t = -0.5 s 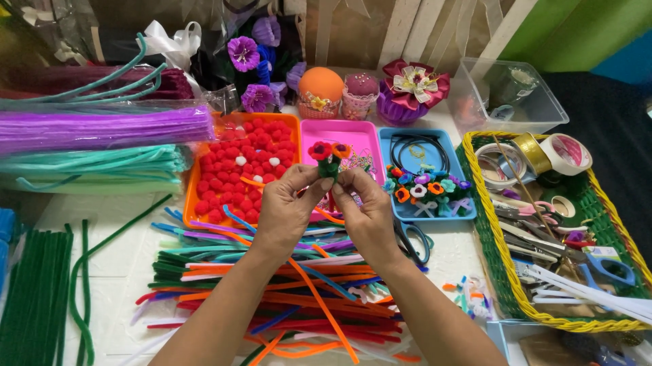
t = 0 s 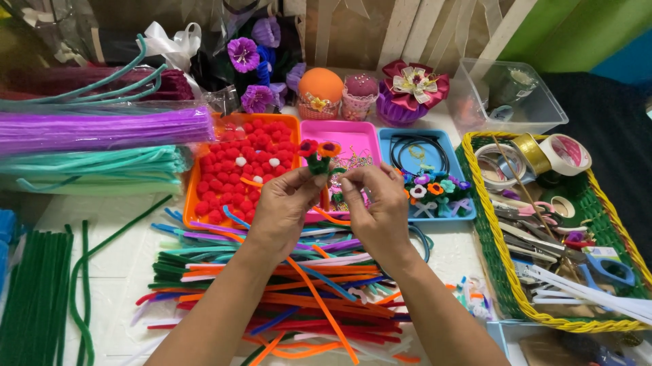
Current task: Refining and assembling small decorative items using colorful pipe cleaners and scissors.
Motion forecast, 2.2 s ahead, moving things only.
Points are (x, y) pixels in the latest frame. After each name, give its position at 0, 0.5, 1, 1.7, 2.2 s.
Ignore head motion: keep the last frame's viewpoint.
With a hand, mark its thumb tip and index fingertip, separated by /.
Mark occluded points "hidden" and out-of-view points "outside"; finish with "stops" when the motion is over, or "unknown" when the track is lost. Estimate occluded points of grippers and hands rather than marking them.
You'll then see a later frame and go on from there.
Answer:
red and orange pipe cleaner flower bunch: (319, 158) (337, 166) (347, 168) (348, 168) (333, 161)
left hand: (325, 177)/(329, 166) (339, 191)/(341, 171) (339, 192)/(342, 170) (330, 189)/(337, 166) (319, 181)/(323, 172)

